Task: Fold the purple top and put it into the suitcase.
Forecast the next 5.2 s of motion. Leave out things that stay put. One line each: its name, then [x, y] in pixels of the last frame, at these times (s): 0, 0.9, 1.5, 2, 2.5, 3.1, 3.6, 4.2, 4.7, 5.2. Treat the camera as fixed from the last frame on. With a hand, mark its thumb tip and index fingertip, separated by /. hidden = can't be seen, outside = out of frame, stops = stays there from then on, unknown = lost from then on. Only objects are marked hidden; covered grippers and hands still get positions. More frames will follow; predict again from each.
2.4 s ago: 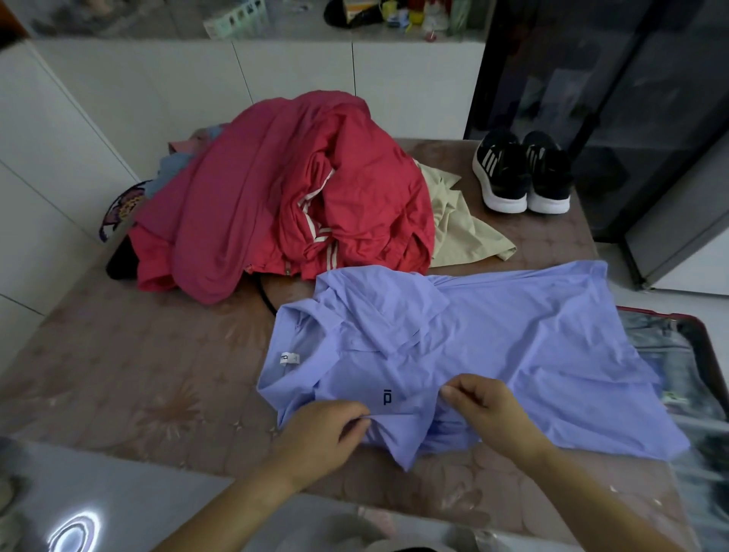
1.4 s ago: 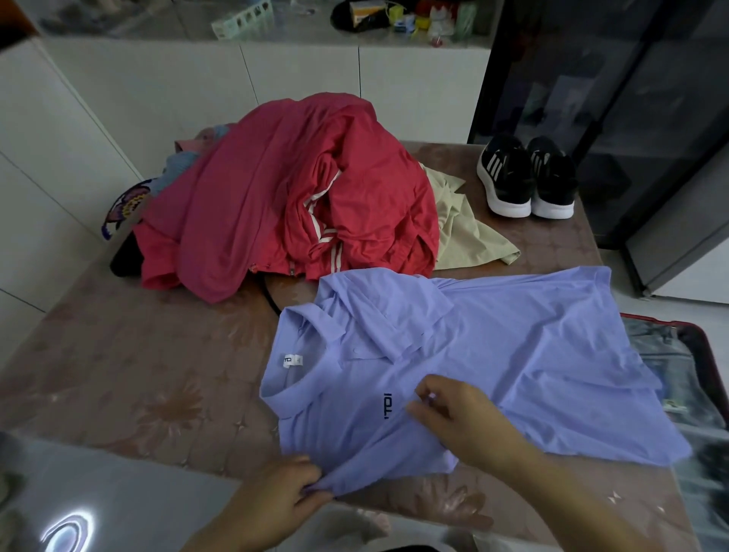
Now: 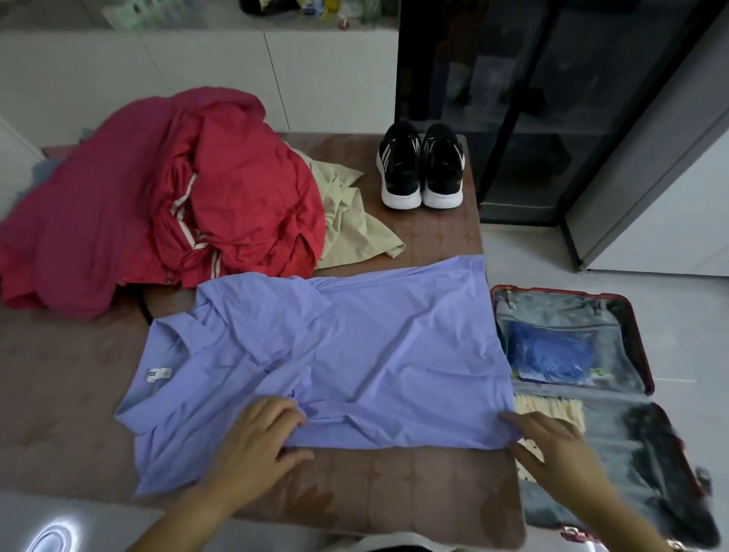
purple polo shirt: [336, 364] [342, 383] [341, 395] [336, 398] [345, 399] [358, 389] [364, 383] [383, 391] [387, 386] [356, 385]
left hand: [312, 450]/[303, 421] [178, 440]/[179, 429] [253, 380]/[245, 395] [239, 376]/[233, 390] [261, 343]/[264, 327] [388, 303]/[382, 304] [389, 272]/[384, 275] [489, 297]/[470, 291] [487, 256]/[478, 252] [352, 297]/[343, 280]
right hand: [511, 440]/[504, 413] [549, 431]/[532, 424] [540, 438]/[546, 441] [551, 480]/[570, 502] [510, 410]/[521, 393] [432, 508]/[431, 503] [433, 474]/[425, 489] [521, 462]/[527, 490] [551, 522]/[544, 535] [532, 456]/[547, 445]

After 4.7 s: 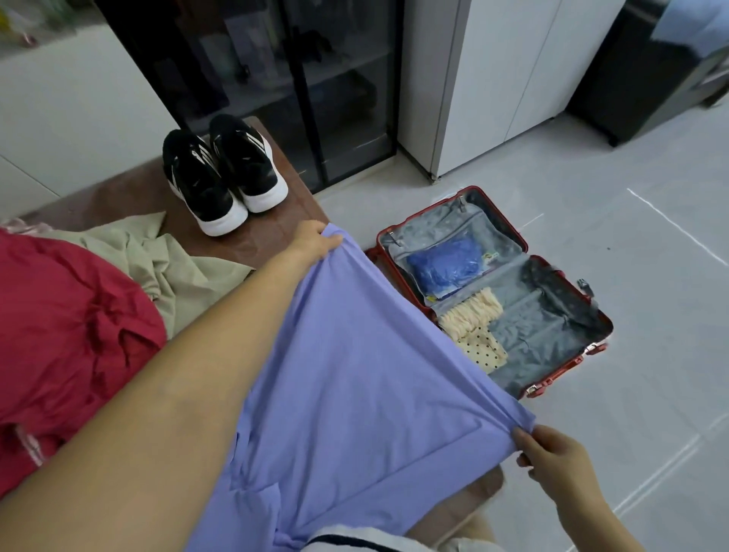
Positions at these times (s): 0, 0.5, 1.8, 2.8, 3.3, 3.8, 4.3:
purple polo shirt: [319, 427] [285, 456] [266, 462] [245, 483] [275, 440] [298, 423] [284, 435]
left hand: [340, 234]/[332, 232] [219, 375]/[204, 356] [52, 464]/[61, 459] [71, 471]/[56, 444] [264, 303]/[260, 295] [307, 254]/[306, 248] [364, 296]/[358, 293]
right hand: [514, 433]/[514, 452] [472, 393]/[478, 373] outside outside [477, 416]/[498, 418] [477, 402]/[495, 415] [466, 366]/[464, 368]

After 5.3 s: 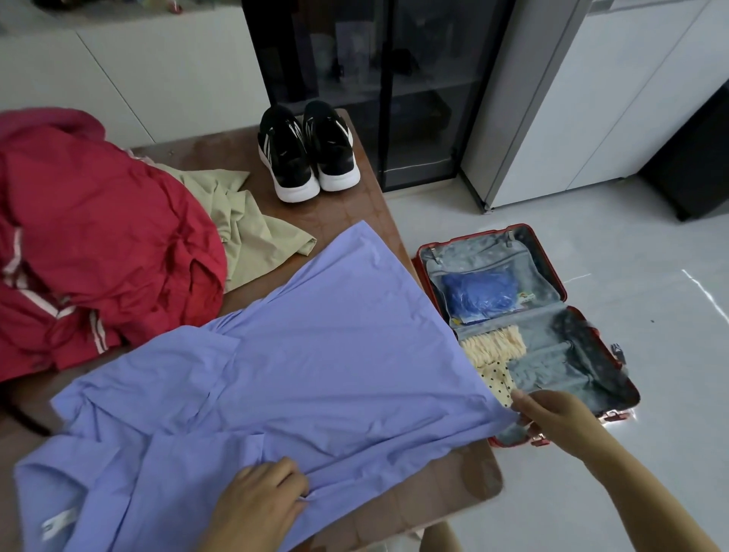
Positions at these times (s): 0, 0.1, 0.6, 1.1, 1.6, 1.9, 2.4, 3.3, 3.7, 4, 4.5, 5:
purple polo shirt: [268, 398] [266, 399] [267, 399] [271, 397] [274, 401] [276, 407] [280, 409] [285, 390] [291, 403] stops
left hand: [296, 490]/[291, 497] [299, 490]/[293, 500] [298, 499]/[293, 503] [306, 498]/[294, 495] [292, 462]/[273, 470] [245, 440]/[231, 422] [211, 387]/[204, 381] [184, 369]/[192, 368] [182, 411]/[187, 420] [176, 366]/[176, 362] [187, 364]/[183, 365] [188, 371]/[178, 377]
right hand: [511, 393]/[520, 425] [520, 388]/[518, 415] [528, 387]/[520, 423] [527, 396]/[523, 404] [477, 361]/[485, 359] [462, 399]/[461, 375] [446, 350]/[452, 334] [356, 220]/[366, 223] [392, 244]/[393, 248] [381, 254]/[403, 262] [417, 281]/[420, 274] [413, 280]/[421, 274]

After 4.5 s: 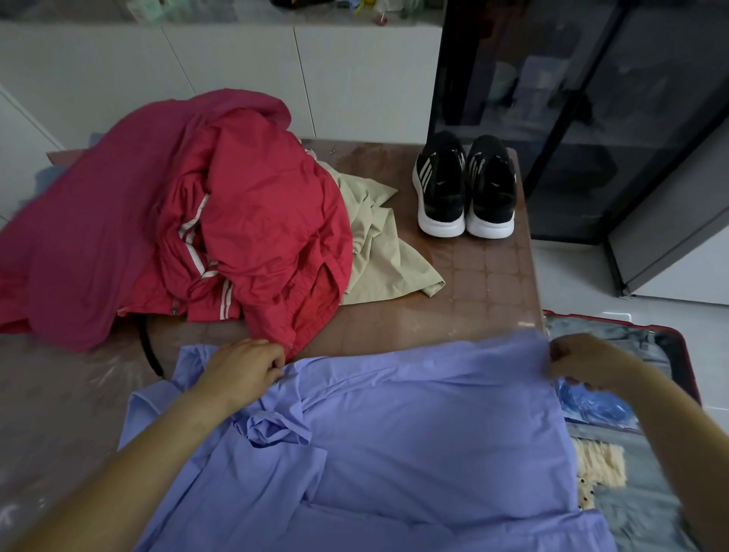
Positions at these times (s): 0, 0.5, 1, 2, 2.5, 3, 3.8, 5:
purple polo shirt: [367, 455] [367, 454] [369, 448] [345, 451] [378, 467] [429, 448] [422, 449] [424, 475]
left hand: [283, 361]/[279, 360] [282, 368]/[272, 370] [302, 343]/[293, 341] [206, 354]/[197, 352] [268, 330]/[271, 335] [341, 331]/[384, 327] [312, 405]/[369, 365] [379, 373]/[378, 366]
right hand: [549, 375]/[556, 369] [542, 371]/[556, 369] [525, 307]/[517, 305] outside outside [401, 529]/[427, 490] [343, 515]/[364, 513] outside

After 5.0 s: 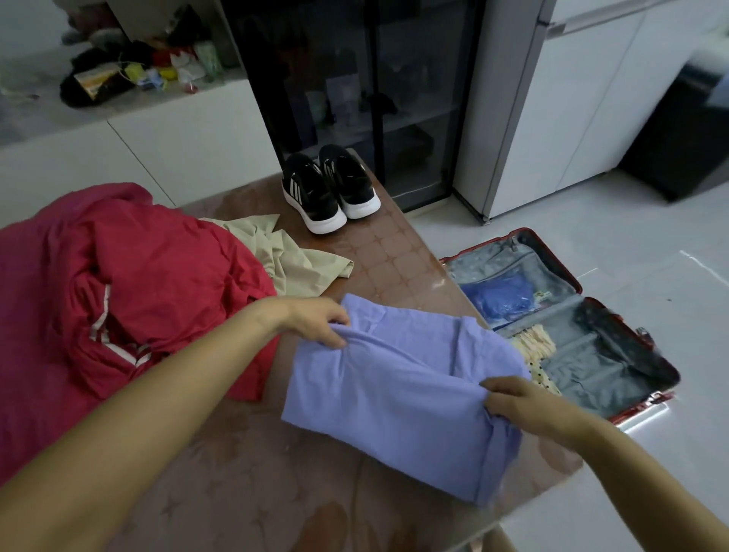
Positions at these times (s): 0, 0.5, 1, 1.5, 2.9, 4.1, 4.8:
purple polo shirt: [410, 393] [414, 373] [407, 373] [415, 369] [462, 397] [570, 384] [632, 403]
left hand: [340, 345]/[337, 341] [408, 357]/[406, 319] [387, 336]/[380, 313] [365, 341]/[336, 317] [436, 402]/[390, 369] [594, 379]/[571, 354] [625, 391]/[631, 353]
right hand: [483, 404]/[490, 415] [461, 361]/[466, 343] [418, 386]/[428, 357] [422, 394]/[432, 370] [464, 352]/[471, 305] [595, 361]/[600, 359] [666, 387]/[663, 379]

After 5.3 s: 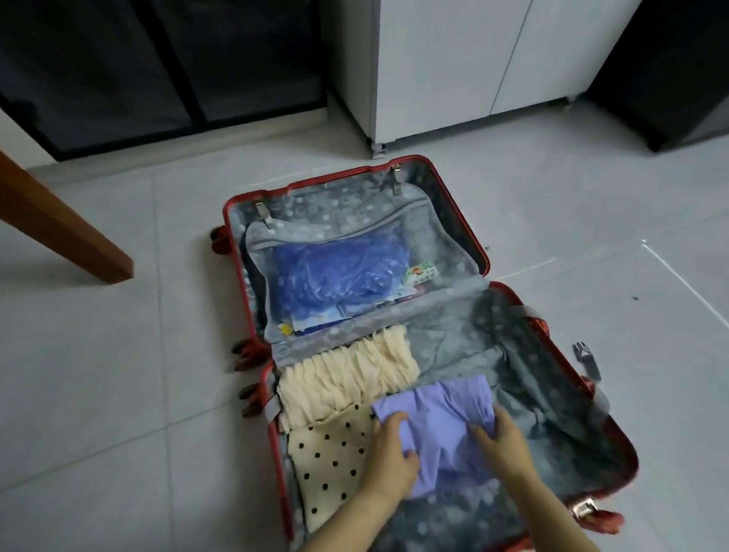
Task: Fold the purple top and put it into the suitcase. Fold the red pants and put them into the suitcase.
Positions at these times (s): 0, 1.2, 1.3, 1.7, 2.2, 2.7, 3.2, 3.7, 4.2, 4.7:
purple polo shirt: [439, 435] [420, 432] [420, 432] [420, 432] hidden hidden hidden hidden hidden hidden
left hand: [408, 443]/[402, 406] [381, 501]/[370, 446] [361, 504]/[354, 420] unknown
right hand: [471, 428]/[477, 421] [424, 475]/[429, 406] [418, 515]/[416, 406] unknown

